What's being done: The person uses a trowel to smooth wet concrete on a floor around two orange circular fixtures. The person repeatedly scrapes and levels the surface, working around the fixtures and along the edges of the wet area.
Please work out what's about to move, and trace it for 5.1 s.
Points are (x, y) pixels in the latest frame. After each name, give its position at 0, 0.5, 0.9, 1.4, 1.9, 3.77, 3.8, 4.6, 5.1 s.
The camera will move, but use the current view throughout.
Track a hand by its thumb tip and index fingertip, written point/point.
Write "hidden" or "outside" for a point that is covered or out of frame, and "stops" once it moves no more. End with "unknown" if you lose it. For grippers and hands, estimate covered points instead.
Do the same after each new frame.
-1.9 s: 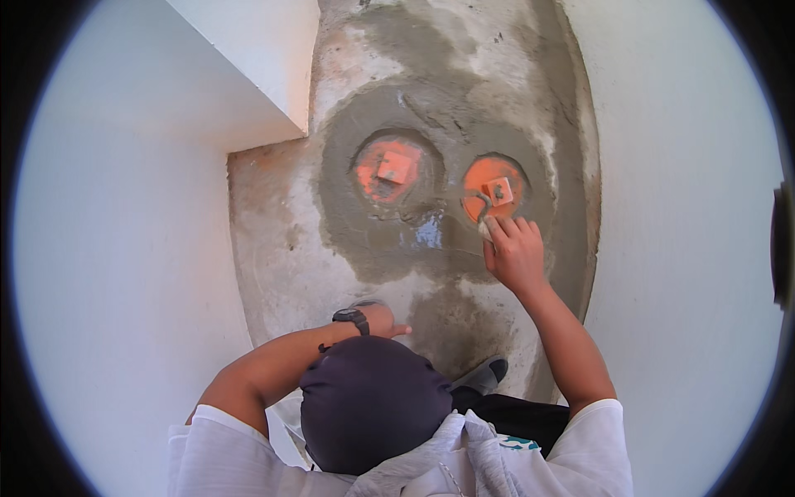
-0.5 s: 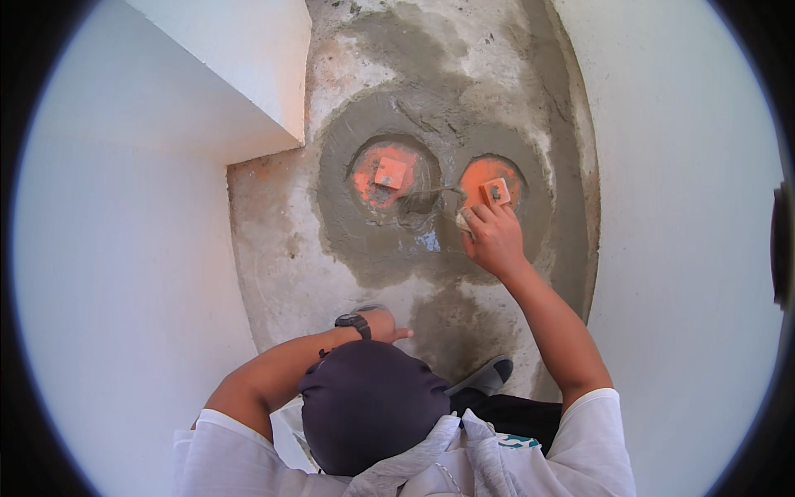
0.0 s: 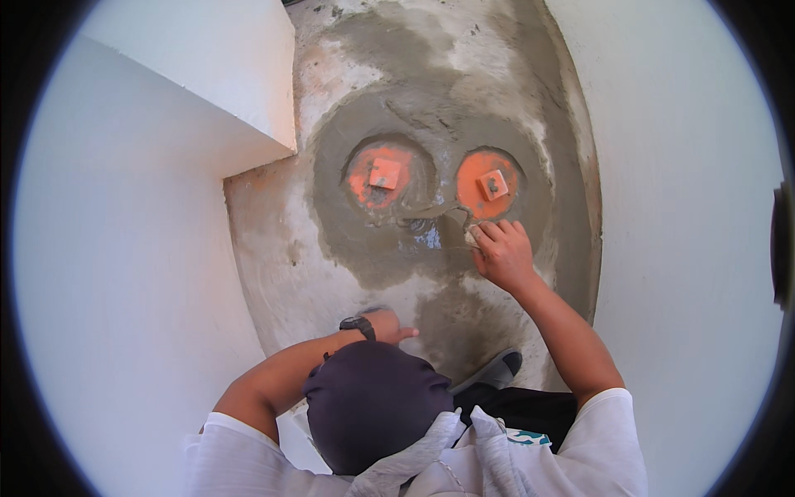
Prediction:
pointed trowel with pale handle: (441, 216) (434, 200) (443, 184) (431, 241) (421, 238) (423, 215) (425, 215) (447, 195) (442, 195)
right hand: (481, 247)/(475, 232) (470, 213)/(461, 202) (493, 199)/(481, 192) (447, 271)/(458, 267) (432, 273)/(444, 275) (443, 204)/(452, 193) (447, 204)/(457, 194) (475, 186)/(478, 177) (469, 190)/(467, 175)

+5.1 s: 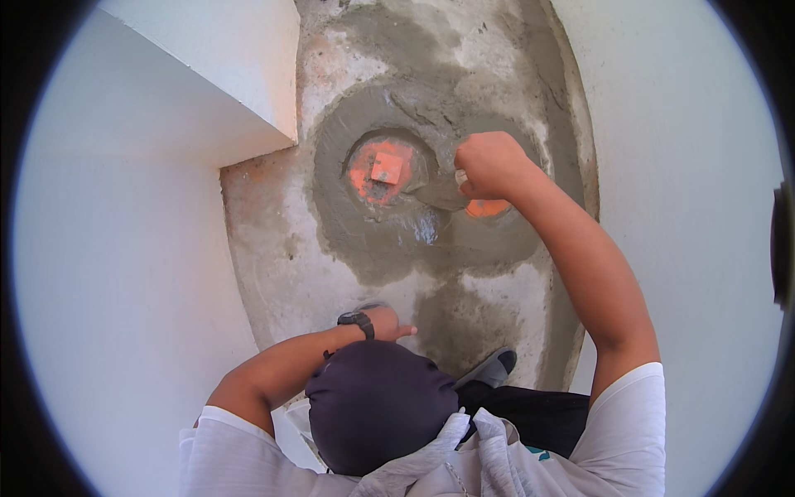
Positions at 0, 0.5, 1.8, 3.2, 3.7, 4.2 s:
pointed trowel with pale handle: (445, 193) (460, 168) (448, 152) (469, 125) (397, 109) (438, 118)
right hand: (472, 189)/(471, 173) (493, 160)/(492, 155) (479, 143)/(478, 143) (483, 147)/(500, 145) (404, 143)/(417, 134) (462, 135)/(474, 132)

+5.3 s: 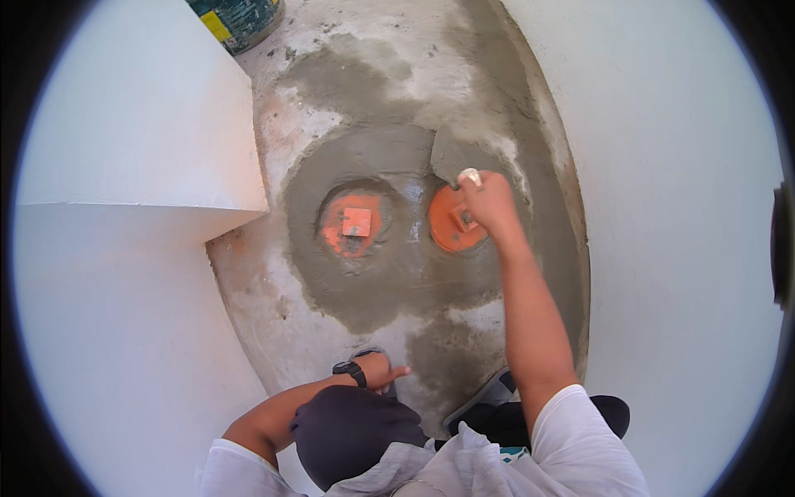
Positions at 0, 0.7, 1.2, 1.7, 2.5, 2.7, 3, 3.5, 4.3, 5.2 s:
pointed trowel with pale handle: (452, 159) (402, 97) (393, 104) (456, 135) (467, 139) (469, 138) (448, 149) (493, 147) (474, 148) (354, 163)
left hand: (410, 368)/(382, 391) (407, 369)/(380, 387) (371, 394)/(382, 407) (330, 422)/(342, 433) (360, 404)/(348, 411) (360, 408)/(349, 413) (380, 411)/(369, 412) (377, 405)/(368, 406) (378, 401)/(369, 405) (382, 413)/(373, 416)
right hand: (459, 179)/(466, 188) (423, 125)/(435, 114) (420, 111)/(422, 101) (484, 143)/(487, 136) (494, 162)/(504, 153) (490, 155)/(506, 150) (465, 164)/(482, 161) (510, 164)/(525, 162) (494, 161)/(511, 159) (357, 170)/(374, 175)

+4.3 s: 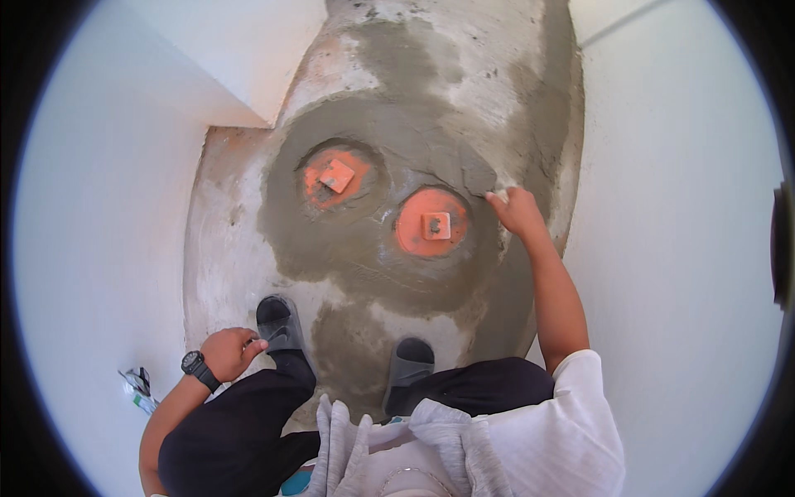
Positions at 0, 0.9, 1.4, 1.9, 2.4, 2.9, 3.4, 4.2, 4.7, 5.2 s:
pointed trowel with pale handle: (478, 175) (365, 129) (430, 147) (402, 81) (399, 100) (433, 133) (471, 164) (411, 130) (446, 147) (437, 143)
left hand: (264, 343)/(256, 344) (262, 359)/(255, 358) (262, 351)/(254, 348) (259, 355)/(251, 355) (256, 361)/(249, 361) (257, 355)/(248, 354) (257, 350)/(249, 345) (254, 357)/(249, 354) (254, 353)/(248, 350) (250, 352)/(246, 347)
right hand: (490, 195)/(507, 203) (364, 136)/(377, 149) (430, 157)/(437, 174) (428, 105)/(437, 92) (430, 110)/(430, 97) (465, 148)/(469, 135) (496, 179)/(498, 161) (441, 137)/(438, 122) (484, 152)/(476, 138) (473, 144)/(462, 132)

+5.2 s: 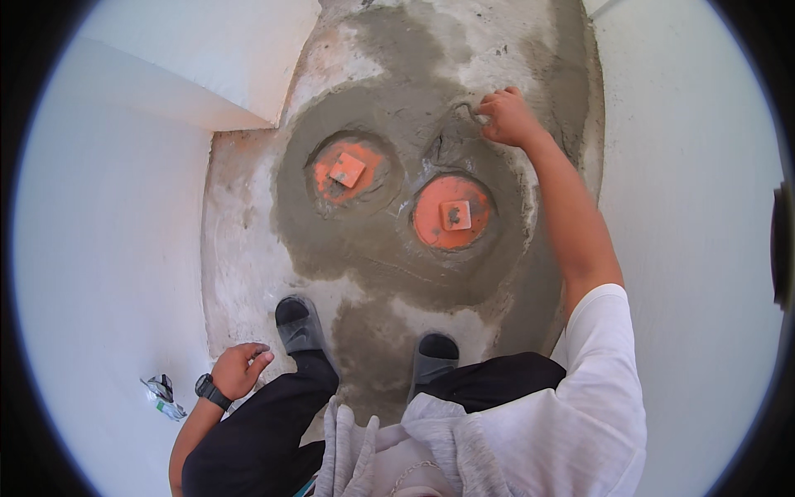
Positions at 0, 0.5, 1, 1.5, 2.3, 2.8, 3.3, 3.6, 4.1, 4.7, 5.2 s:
pointed trowel with pale handle: (452, 128) (466, 131) (559, 115) (601, 145) (457, 188) (475, 176) (475, 168) (503, 148) (526, 158) (542, 146) (511, 160)
right hand: (491, 127)/(478, 115) (510, 135)/(501, 119) (551, 165)/(568, 156) (568, 167)/(581, 175) (482, 191)/(495, 202) (502, 183)/(513, 194) (502, 175)/(511, 189) (530, 158)/(536, 176) (549, 167)/(558, 180) (562, 159)/(565, 175) (546, 174)/(549, 185)

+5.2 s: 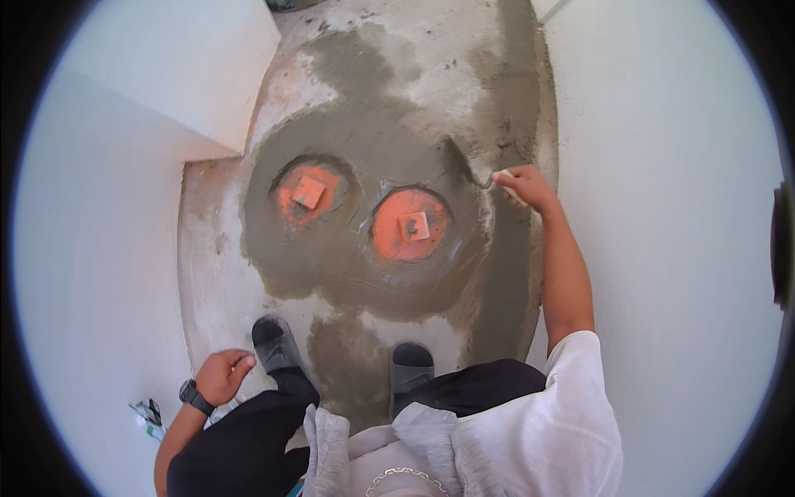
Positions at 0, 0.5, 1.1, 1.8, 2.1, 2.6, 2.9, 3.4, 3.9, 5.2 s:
pointed trowel with pale handle: (465, 169) (517, 149) (361, 128) (352, 127) (401, 106) (343, 111) (360, 130) (413, 149) (368, 132) (432, 153)
left hand: (252, 360)/(251, 358) (247, 356)/(247, 355) (252, 380)/(253, 379) (250, 369)/(253, 369) (247, 366)/(250, 366) (248, 371)/(251, 373) (246, 373)/(249, 375) (242, 368)/(247, 372) (236, 366)/(243, 372) (235, 366)/(243, 370)
right hand: (498, 178)/(504, 188) (525, 157)/(531, 172) (384, 129)/(404, 119) (374, 130)/(395, 122) (423, 113)/(437, 104) (368, 98)/(374, 86) (388, 115)/(387, 103) (446, 137)/(442, 123) (397, 124)/(398, 111) (461, 143)/(461, 132)

